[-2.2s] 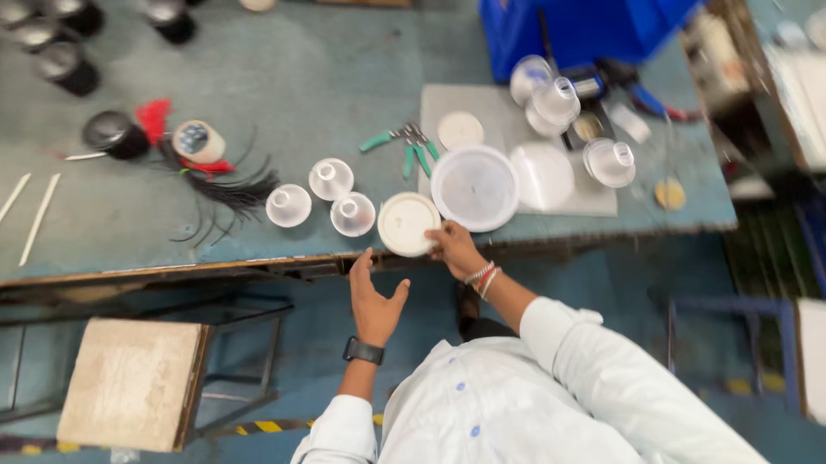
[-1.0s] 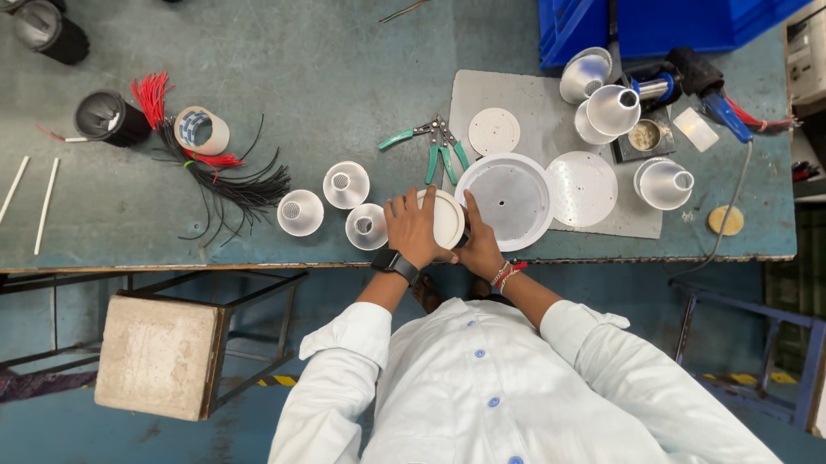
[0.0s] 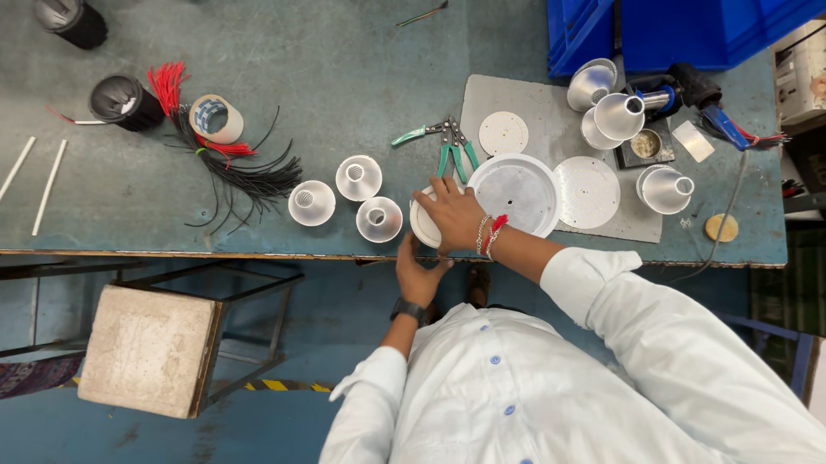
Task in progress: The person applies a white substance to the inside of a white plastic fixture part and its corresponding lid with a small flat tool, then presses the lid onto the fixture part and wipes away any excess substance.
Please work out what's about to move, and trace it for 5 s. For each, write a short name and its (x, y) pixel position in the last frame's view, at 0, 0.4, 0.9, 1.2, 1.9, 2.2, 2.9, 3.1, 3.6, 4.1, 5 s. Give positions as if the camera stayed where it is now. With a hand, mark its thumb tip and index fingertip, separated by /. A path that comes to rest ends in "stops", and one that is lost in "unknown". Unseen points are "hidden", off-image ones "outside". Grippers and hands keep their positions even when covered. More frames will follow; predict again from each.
white paste tub: (430, 227) (429, 229) (439, 224) (439, 223) (443, 223) (437, 223) (423, 200) (413, 201) (419, 209) (466, 214) (512, 191)
round white tub lid: (436, 217) (433, 221) (499, 181) (517, 150) (480, 99) (481, 92) stops
flat metal scraper: (693, 140) (693, 140) (693, 140) (693, 140) (693, 140) (693, 140) (693, 140) (693, 140) (693, 140) (688, 134) (598, 193)
left hand: (451, 261)/(416, 232) (460, 240)/(412, 211) (464, 242)/(419, 211) (466, 239)/(418, 210) (471, 245)/(414, 211) (464, 240)/(411, 214) (462, 225)/(413, 191) (454, 226)/(401, 191) (460, 232)/(403, 194) (508, 247)/(456, 202) (542, 221)/(483, 170)
right hand: (448, 258)/(416, 194) (439, 252)/(412, 201) (507, 197)/(500, 150) (553, 151)/(513, 131) (512, 106)/(504, 115) (557, 186)/(550, 180) (572, 193)/(563, 193) (576, 197)/(570, 194) (767, 145)/(763, 150) (680, 161)/(705, 141) (597, 207)/(592, 193)

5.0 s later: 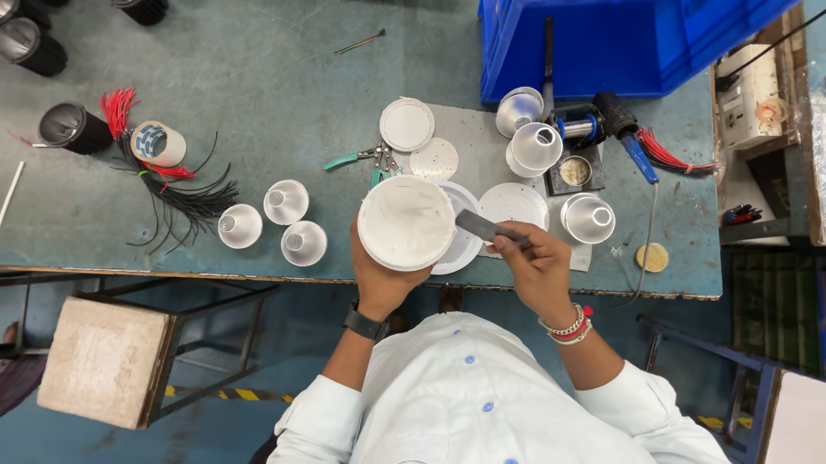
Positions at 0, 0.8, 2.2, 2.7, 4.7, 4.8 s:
white paste tub: (407, 224) (374, 233) (394, 219) (409, 180) (452, 188) (451, 190)
flat metal scraper: (488, 229) (455, 242) (799, 220) outside (758, 197) (759, 194)
left hand: (437, 254)/(376, 203) (398, 265)/(340, 211) (427, 263)/(386, 199) (484, 243)/(437, 190) (504, 219)/(474, 185) (505, 220)/(476, 185)
right hand: (500, 241)/(498, 226) (472, 250)/(470, 234) (789, 241)/(791, 225) outside (749, 207)/(750, 206) (755, 205)/(758, 202)

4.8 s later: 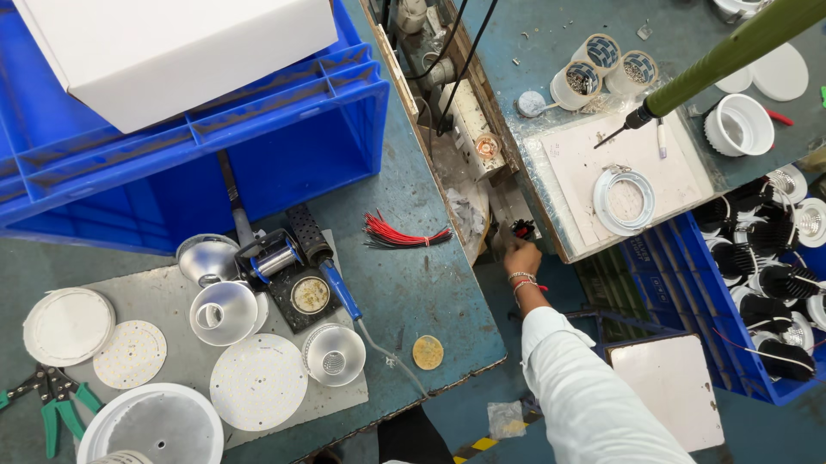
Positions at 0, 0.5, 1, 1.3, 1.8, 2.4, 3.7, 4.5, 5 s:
white paste tub: (123, 459) outside (177, 425) outside outside outside outside outside outside
flat metal scraper: (506, 241) (498, 264) (521, 330) outside outside outside outside outside outside
left hand: (235, 429)/(169, 421) (239, 420)/(178, 408) outside/(156, 446) outside outside outside outside outside outside
right hand: (513, 243)/(516, 237) (508, 279)/(500, 265) (537, 354)/(537, 338) outside outside outside outside outside outside

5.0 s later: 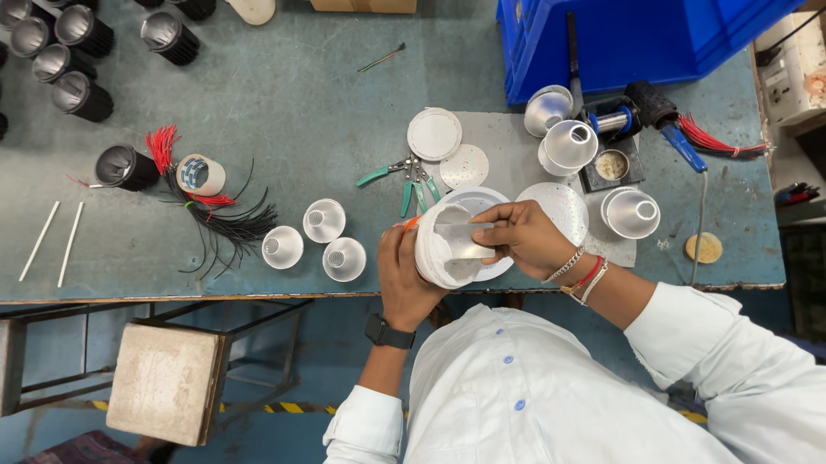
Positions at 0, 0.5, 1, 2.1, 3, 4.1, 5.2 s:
white paste tub: (441, 245) (434, 247) (417, 246) (335, 236) (341, 223) (351, 214) (369, 185)
flat metal scraper: (470, 240) (475, 220) (470, 204) (467, 164) (484, 203) (488, 197) (456, 205)
round white fixture housing: (476, 232) (476, 232) (476, 232) (476, 232) (476, 232) (476, 232) (472, 207)
left hand: (461, 271)/(415, 227) (453, 272)/(409, 225) (448, 264)/(396, 223) (385, 237)/(316, 220) (384, 218)/(326, 215) (395, 223)/(346, 220) (431, 215)/(438, 210)
right hand: (478, 233)/(471, 228) (494, 217)/(483, 213) (487, 203)/(481, 194) (483, 176)/(478, 160) (502, 211)/(496, 199) (501, 206)/(500, 194) (462, 208)/(456, 202)

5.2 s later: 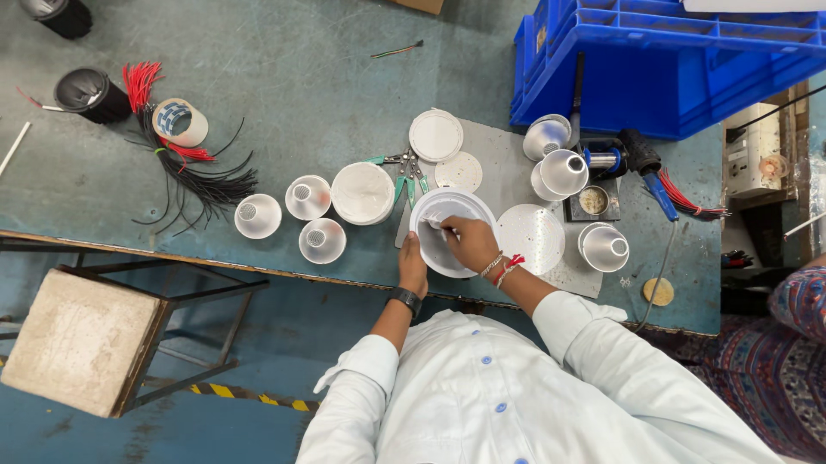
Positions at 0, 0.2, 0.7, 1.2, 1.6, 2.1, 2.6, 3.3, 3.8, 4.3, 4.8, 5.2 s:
flat metal scraper: (441, 228) (432, 236) (449, 215) (440, 228) (430, 257) (445, 235) (440, 255) (466, 209) (452, 210) (437, 241) (431, 260) (439, 270)
left hand: (412, 233)/(418, 229) (409, 231)/(421, 226) (412, 233)/(421, 231) (419, 226)/(422, 222) (411, 222)/(415, 223) (418, 227)/(409, 215) (420, 224)/(416, 209) (436, 228)/(429, 210) (433, 224)/(428, 206) (422, 222)/(422, 209) (415, 217)/(417, 207) (413, 213)/(416, 208)
right hand: (446, 232)/(442, 226) (442, 252)/(434, 243) (459, 218)/(461, 213) (443, 232)/(439, 220) (442, 269)/(432, 260) (462, 239)/(457, 231) (455, 263)/(445, 257) (466, 212)/(462, 204) (452, 218)/(447, 205) (437, 248)/(428, 234) (456, 279)/(430, 271) (466, 296)/(448, 285)

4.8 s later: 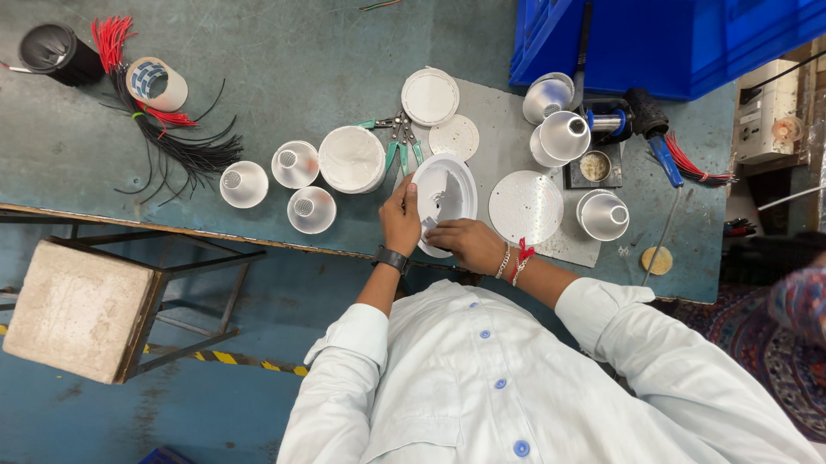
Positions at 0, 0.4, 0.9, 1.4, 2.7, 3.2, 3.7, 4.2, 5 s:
flat metal scraper: (430, 228) (438, 238) (458, 192) (448, 185) (449, 199) (449, 222) (444, 237) (466, 195) (449, 218)
right hand: (455, 248)/(429, 239) (465, 264)/(447, 254) (482, 202)/(465, 200) (470, 195)/(453, 191) (461, 211)/(453, 199) (454, 235)/(450, 221) (438, 246)/(435, 231) (473, 204)/(467, 190) (462, 228)/(450, 217)

